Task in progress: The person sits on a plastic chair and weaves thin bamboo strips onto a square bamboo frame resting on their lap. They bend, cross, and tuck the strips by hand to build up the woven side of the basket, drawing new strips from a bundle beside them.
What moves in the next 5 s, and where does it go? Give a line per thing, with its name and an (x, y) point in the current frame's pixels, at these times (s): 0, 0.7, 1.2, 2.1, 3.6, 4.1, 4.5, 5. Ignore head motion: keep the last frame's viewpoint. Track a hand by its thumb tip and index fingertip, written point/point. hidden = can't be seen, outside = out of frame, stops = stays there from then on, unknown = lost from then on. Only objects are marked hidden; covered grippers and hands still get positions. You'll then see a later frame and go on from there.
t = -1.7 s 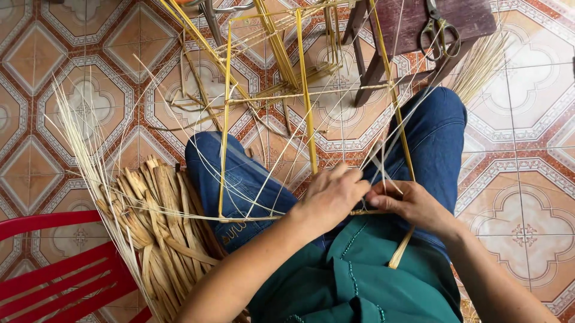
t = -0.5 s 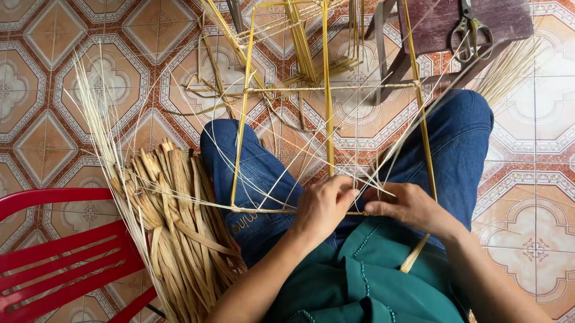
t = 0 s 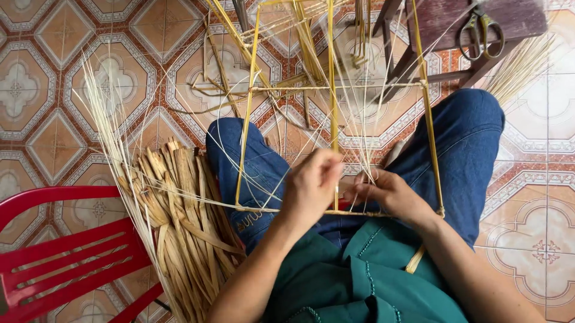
yellow square frame with thin strips: (334, 100) (330, 108) (336, 103) (329, 108) (336, 114) (334, 101) (332, 102) (339, 102)
bunch of thin pale bamboo strips: (364, 161) (350, 160) (348, 156) (336, 138) (329, 110) (323, 119) (324, 113) (332, 105)
left hand: (339, 164)/(336, 159) (337, 180)/(333, 180) (331, 193)/(311, 164) (229, 189)/(231, 184) (328, 110)/(335, 110) (287, 186)/(277, 195) (309, 193)/(304, 198) (285, 152)/(273, 143)
right hand: (358, 190)/(350, 190) (356, 178)/(346, 179) (351, 172)/(350, 167) (337, 158)/(331, 160) (325, 133)/(318, 140) (314, 132)/(315, 141) (318, 125)/(310, 127) (324, 117)/(317, 121)

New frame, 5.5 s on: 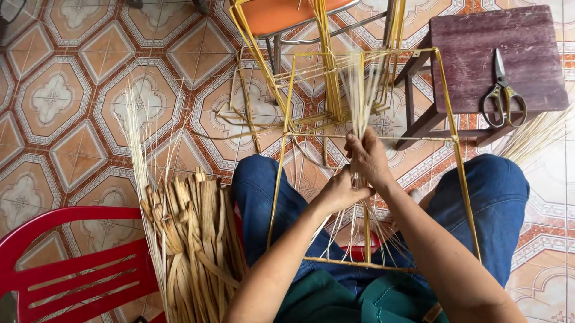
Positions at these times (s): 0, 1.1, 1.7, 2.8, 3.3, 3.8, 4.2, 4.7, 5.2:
yellow square frame with thin strips: (365, 148) (371, 142) (374, 119) (353, 124) (357, 152) (359, 164) (361, 161) stops
bunch of thin pale bamboo strips: (359, 135) (372, 154) (384, 127) (358, 131) (356, 157) (358, 164) (357, 165) (359, 165) (364, 162)
short dried fibre tie: hidden hidden (346, 170) (341, 144) (373, 172) (372, 179) (356, 173) (345, 156) (385, 145)
left hand: (373, 193)/(359, 163) (379, 161)/(387, 169) (385, 155)/(388, 159) (364, 151)/(370, 155) (364, 163)/(369, 169) (365, 169)/(371, 178) (366, 168)/(371, 176) (366, 172)/(347, 166) (368, 167)/(366, 162)
right hand: (347, 135)/(349, 139) (387, 190)/(385, 191) (345, 179)/(339, 169) (358, 144)/(346, 139) (388, 175)/(374, 168) (379, 179)/(370, 175) (376, 176)/(369, 177) (378, 168)/(370, 168) (377, 164)/(372, 158)

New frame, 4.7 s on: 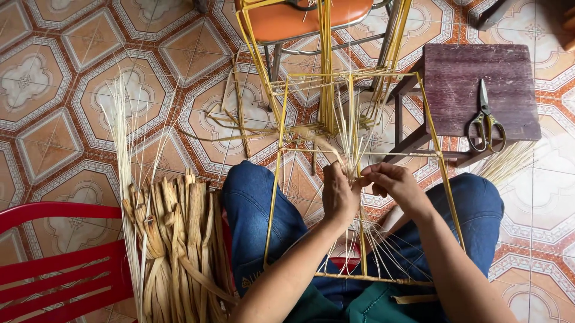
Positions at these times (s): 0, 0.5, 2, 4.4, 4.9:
short dried fibre tie: (341, 161) (381, 154) (360, 179) hidden hidden
left hand: (360, 178)/(343, 171) (363, 173)/(361, 168) (355, 167)/(353, 168) (328, 139)/(325, 123) (270, 79)/(274, 62)
right hand: (372, 175)/(364, 174) (372, 170)/(367, 165) (361, 167)/(360, 163) unknown

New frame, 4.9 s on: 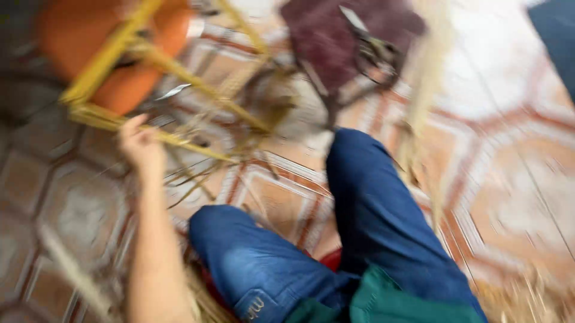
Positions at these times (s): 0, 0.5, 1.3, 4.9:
bare yellow square frame: hidden (183, 103) (205, 129) (278, 169)
left hand: (152, 132)/(142, 116) (155, 100)/(133, 70) (200, 143)/(199, 137) (42, 223)/(38, 220)

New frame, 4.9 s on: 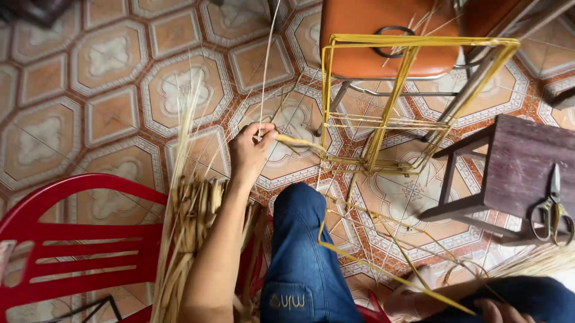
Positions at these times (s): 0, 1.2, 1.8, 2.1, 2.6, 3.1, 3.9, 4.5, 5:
bare yellow square frame: (400, 251) outside stops
long dried fibre strip: (296, 142) (483, 310) (453, 321) (461, 320) outside (451, 308) (435, 257) (271, 164) (405, 275)
left hand: (274, 133)/(271, 128) outside/(455, 318) outside/(450, 320) outside outside/(454, 319) (451, 317)/(450, 309) (232, 193)/(239, 193) (209, 168)/(219, 163) (360, 237)/(375, 237)
right hand: (486, 312)/(487, 304) (473, 313)/(486, 289) outside outside/(475, 322) (469, 319)/(462, 313) (457, 314)/(459, 310) unknown

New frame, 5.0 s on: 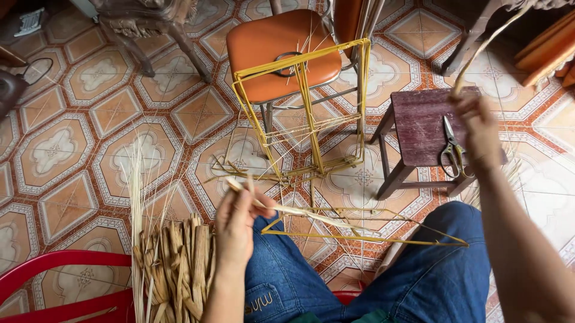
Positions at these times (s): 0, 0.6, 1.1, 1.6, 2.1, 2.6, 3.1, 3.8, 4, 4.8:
bare yellow square frame: (364, 228) (364, 228) (364, 228) (364, 228) (364, 228) (354, 227) (358, 250) (355, 254) (361, 248) (364, 248)
long dried fibre strip: (287, 209) (339, 198) (364, 229) (388, 259) (410, 286) (405, 231) (409, 250) (384, 299) (377, 281) (369, 296)
split-off dried fibre strip: (472, 63) (427, 133) stops
left hand: (240, 193)/(254, 189) (324, 190)/(336, 189) (247, 188)/(247, 186) (173, 183)/(173, 172) (251, 221)/(254, 199) (269, 230)/(274, 227) (263, 242)/(268, 236) (252, 243)/(262, 228) (253, 239)/(260, 225) (259, 243)/(265, 241)
right hand: (460, 109)/(462, 114) (369, 202)/(357, 186) unknown

